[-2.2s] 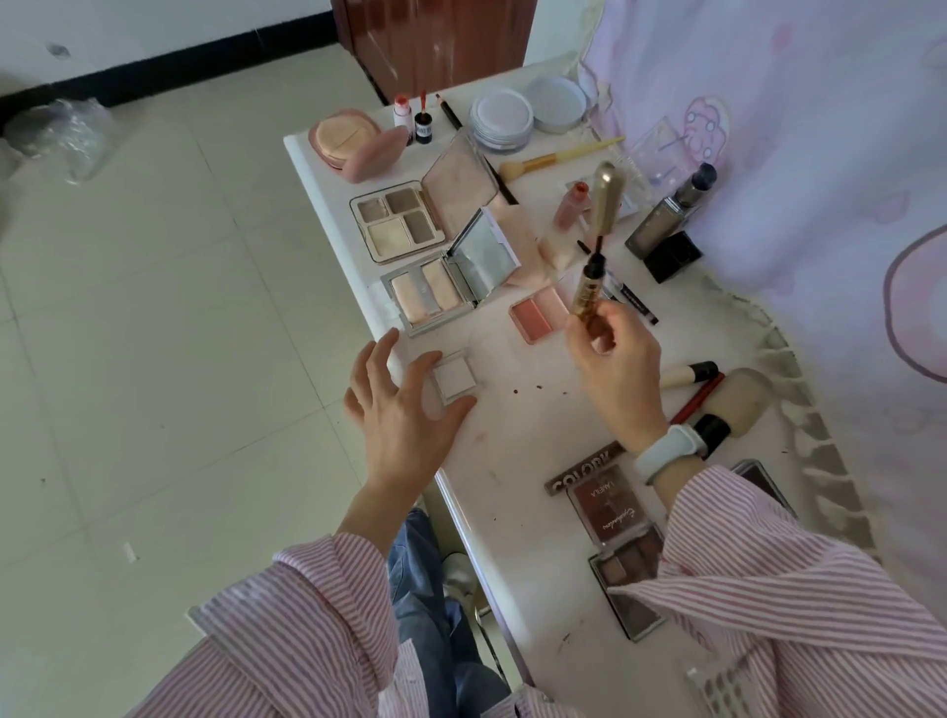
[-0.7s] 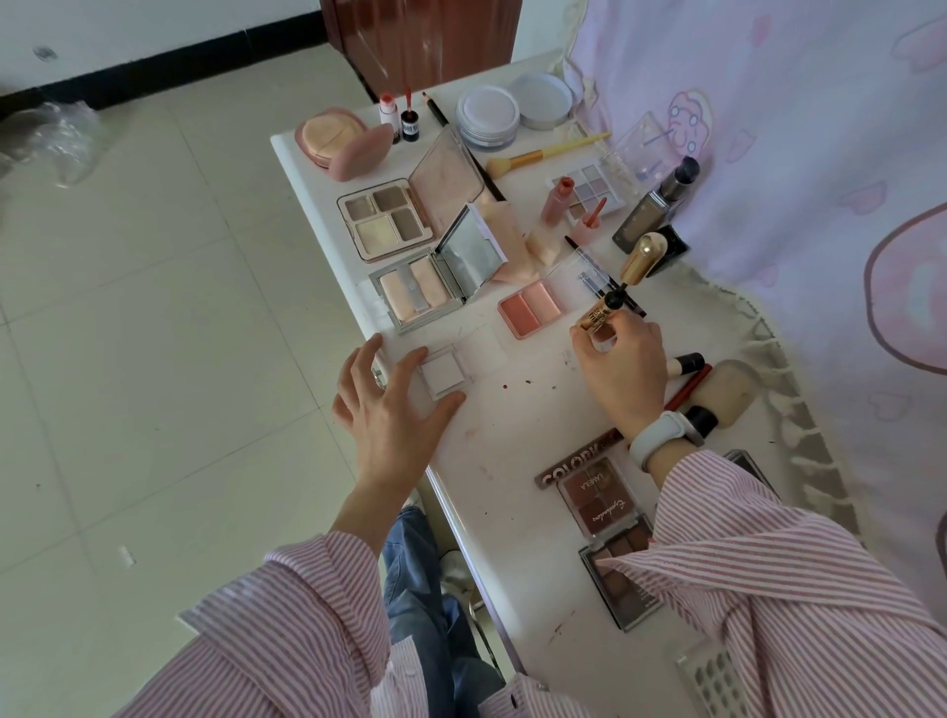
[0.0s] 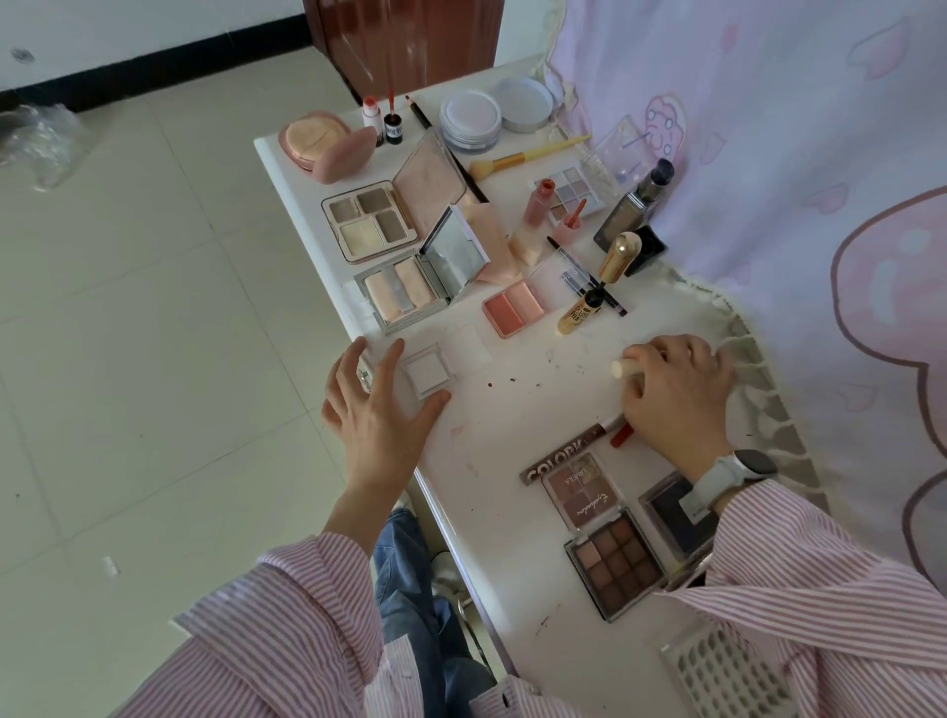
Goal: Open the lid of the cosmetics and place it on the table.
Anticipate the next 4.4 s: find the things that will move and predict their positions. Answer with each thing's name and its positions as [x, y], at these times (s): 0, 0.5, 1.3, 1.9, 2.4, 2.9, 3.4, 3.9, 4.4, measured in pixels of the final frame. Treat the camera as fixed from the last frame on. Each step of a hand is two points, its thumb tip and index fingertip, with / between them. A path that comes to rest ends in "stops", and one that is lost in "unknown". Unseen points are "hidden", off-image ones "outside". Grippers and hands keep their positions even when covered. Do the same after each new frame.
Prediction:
cream lip tint tube: [626, 367] [571, 418] [516, 436] [554, 434] [591, 385] [509, 391] [487, 401] stops
black lip tint cap with applicator: [589, 402] [527, 436] [474, 445] [472, 439] [469, 407] [456, 405] [456, 414] stops
brown lip gloss with silver cap: [564, 454] [564, 454] [564, 454] [564, 454] [564, 454] [564, 454] [564, 454] [568, 454] [559, 507]
left hand: [445, 386]/[396, 342] [446, 402]/[424, 368] [461, 413]/[452, 469] [465, 407]/[439, 450] [467, 393]/[479, 396] [477, 410]/[459, 401] [463, 426]/[435, 403] [463, 456]/[433, 425] [568, 504]/[538, 449]
right hand: [636, 379]/[631, 359] [557, 421]/[558, 413] [529, 426]/[510, 418] [543, 430]/[537, 426] [581, 388]/[571, 379] [492, 402]/[499, 381] [486, 414]/[490, 384] [605, 433]/[604, 424] [562, 476]/[553, 480]

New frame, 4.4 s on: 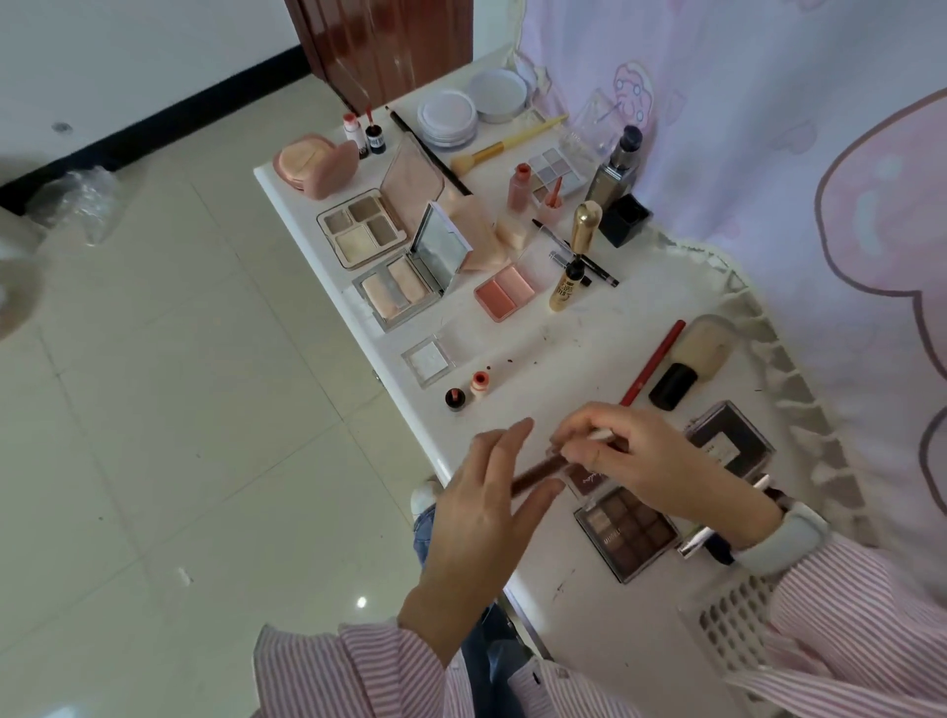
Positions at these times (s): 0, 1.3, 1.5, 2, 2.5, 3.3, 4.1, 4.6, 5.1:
brown lip gloss with silver cap: [545, 469] [569, 442] [558, 446] [536, 435] [562, 379] [536, 340] stops
red eyeliner pen: [653, 363] [653, 363] [653, 363] [653, 363] [653, 363] [653, 363] [653, 363] [653, 363] [616, 392]
left hand: [560, 469]/[532, 422] [547, 440]/[546, 446] [535, 452]/[544, 451] [528, 420]/[540, 405] [466, 402]/[454, 369] [472, 443]/[402, 391] stops
right hand: [555, 444]/[547, 449] [607, 385]/[593, 383] [623, 377]/[618, 381] [556, 444]/[550, 431] [548, 401]/[550, 387] [523, 354]/[528, 345] [520, 356]/[525, 345] [577, 380]/[570, 357] [642, 391]/[626, 381]

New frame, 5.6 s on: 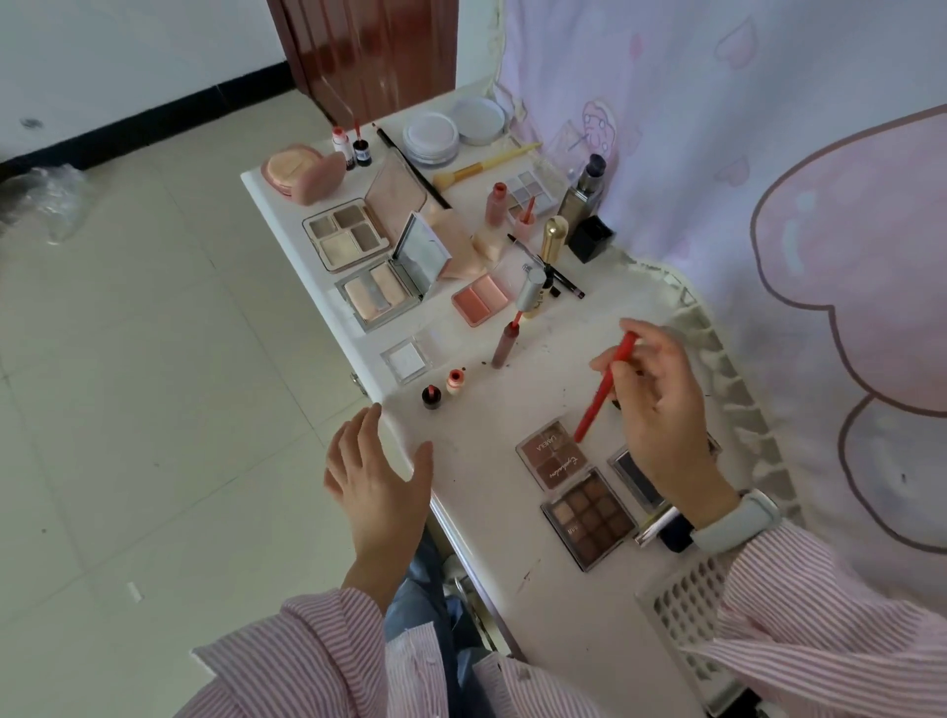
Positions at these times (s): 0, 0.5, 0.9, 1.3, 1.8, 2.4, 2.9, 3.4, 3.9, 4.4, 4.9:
red eyeliner pen: [605, 386] [528, 446] [519, 443] [504, 408] [511, 381] stops
red eyeliner cap: hidden hidden [460, 481] [455, 464] [496, 432] [489, 428] stops
beige foundation bottle: [659, 353] [659, 353] [659, 353] [659, 353] [660, 351] [670, 368] [558, 476] [505, 464] [521, 476] [517, 457] [527, 454]
black foundation cap with wand: [632, 388] [632, 388] [632, 388] [632, 388] [634, 383] [715, 383] [622, 470] [580, 468] [595, 476] [672, 425] [659, 409]
left hand: [427, 440]/[380, 409] [505, 469]/[503, 469] [511, 482]/[487, 436] [458, 461]/[456, 445] [495, 434]/[481, 423] [496, 464]/[491, 443] [572, 479]/[559, 446] [501, 470]/[511, 429] [523, 486]/[533, 441] [533, 478]/[529, 428] [543, 470]/[543, 419]
right hand: [615, 361]/[614, 326] [556, 410]/[552, 413] [558, 403]/[551, 415] [540, 378]/[537, 382] [613, 370]/[649, 363] [700, 365]/[701, 359] [606, 415]/[619, 462] [584, 459]/[562, 447] [575, 425]/[572, 436] [642, 401]/[622, 402] [634, 388]/[616, 385]

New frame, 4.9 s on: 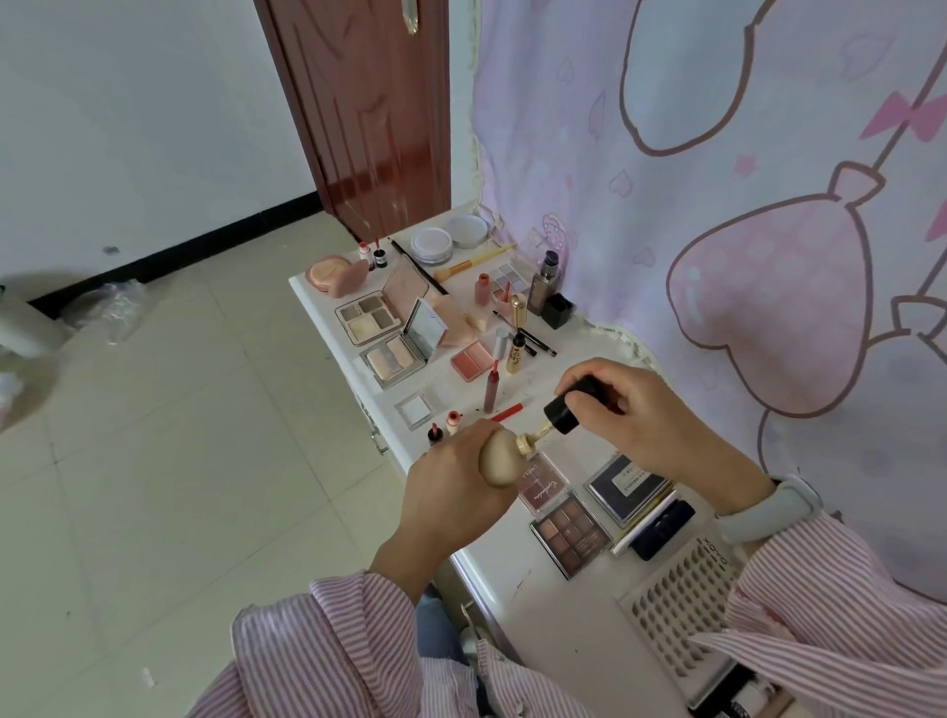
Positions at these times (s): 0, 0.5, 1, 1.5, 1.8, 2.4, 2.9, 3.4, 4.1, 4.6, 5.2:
beige foundation bottle: [502, 456] [483, 449] [529, 436] [540, 437] [539, 431] [563, 385] [555, 367] [566, 358] stops
black foundation cap with wand: [574, 404] [648, 379] [638, 395] [619, 397] [652, 385] [620, 371] [594, 360] stops
four-color eyeshadow palette: [539, 481] [539, 481] [539, 481] [539, 481] [539, 481] hidden hidden hidden [535, 481] [494, 489] [461, 500]
left hand: [515, 469]/[512, 432] [513, 469]/[503, 444] [544, 442]/[539, 427] [550, 438]/[540, 417] [546, 436]/[538, 416] [582, 395]/[569, 379] [570, 373]/[545, 352] [576, 374]/[553, 355] [482, 495]/[484, 468] [465, 462]/[509, 477] [435, 470]/[453, 467]
right hand: [563, 396]/[550, 394] [651, 363]/[630, 371] [638, 378]/[627, 383] [613, 384]/[605, 383] [647, 376]/[638, 372] [621, 375]/[609, 362] [588, 364]/[590, 355] [583, 361]/[588, 354] [524, 503]/[550, 459] [489, 515]/[491, 452] [460, 508]/[458, 492]

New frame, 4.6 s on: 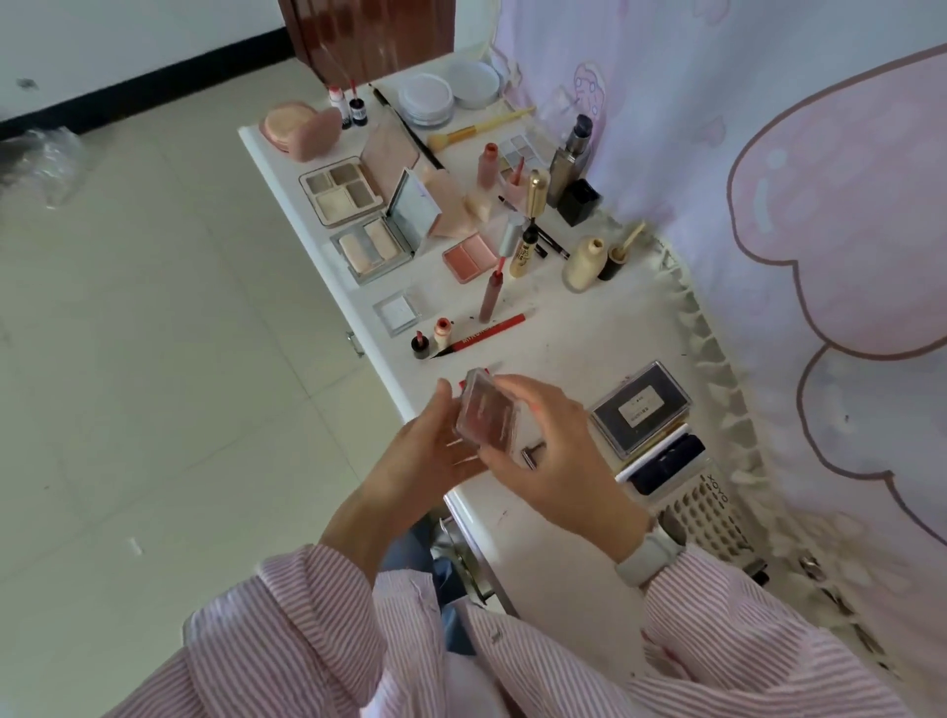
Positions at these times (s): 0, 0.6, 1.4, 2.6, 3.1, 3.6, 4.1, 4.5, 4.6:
four-color eyeshadow palette: [485, 413] [442, 422] [502, 427] [562, 343] stops
nine-color brown eyeshadow palette: [533, 453] [533, 453] [533, 453] [533, 453] [548, 452] [484, 440] [248, 586] outside outside
left hand: [453, 383]/[504, 401] [416, 390]/[438, 386] [490, 392]/[496, 378] [541, 382]/[532, 353] [479, 484]/[486, 447] [444, 406]/[483, 421] [204, 516]/[279, 476] outside/[205, 602] outside/[208, 608]
right hand: [479, 447]/[487, 373] [445, 437]/[443, 415] [532, 400]/[523, 393] [642, 329]/[643, 297] [533, 479]/[558, 430] [464, 489]/[491, 374] [296, 668]/[275, 575] outside outside

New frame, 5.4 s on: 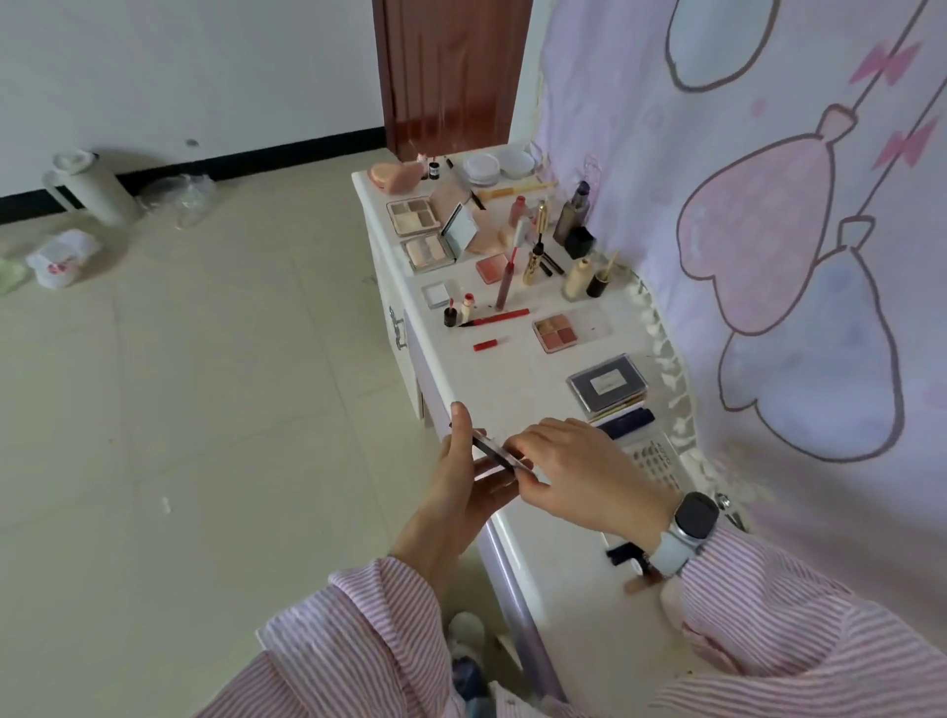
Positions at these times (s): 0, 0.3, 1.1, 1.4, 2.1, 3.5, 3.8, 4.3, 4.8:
nine-color brown eyeshadow palette: [499, 452] [505, 447] [486, 388] [485, 379] stops
black rectangular powder compact: [607, 383] [607, 383] [607, 383] [607, 383] [613, 365] [499, 418] [515, 431] [545, 427] [615, 371]
left hand: [467, 401]/[501, 429] [482, 394]/[516, 426] [489, 404]/[455, 354] [489, 394]/[454, 345] [524, 466]/[519, 445] [510, 418]/[491, 392] [529, 425]/[500, 391] [526, 413]/[528, 402] [529, 425]/[526, 405]
right hand: [513, 460]/[508, 453] [536, 414]/[527, 406] [538, 352]/[535, 357] [552, 347]/[549, 343] [586, 372]/[620, 320] [515, 436]/[507, 422] [522, 437]/[505, 416] [567, 414]/[560, 419] [664, 345]/[651, 352]

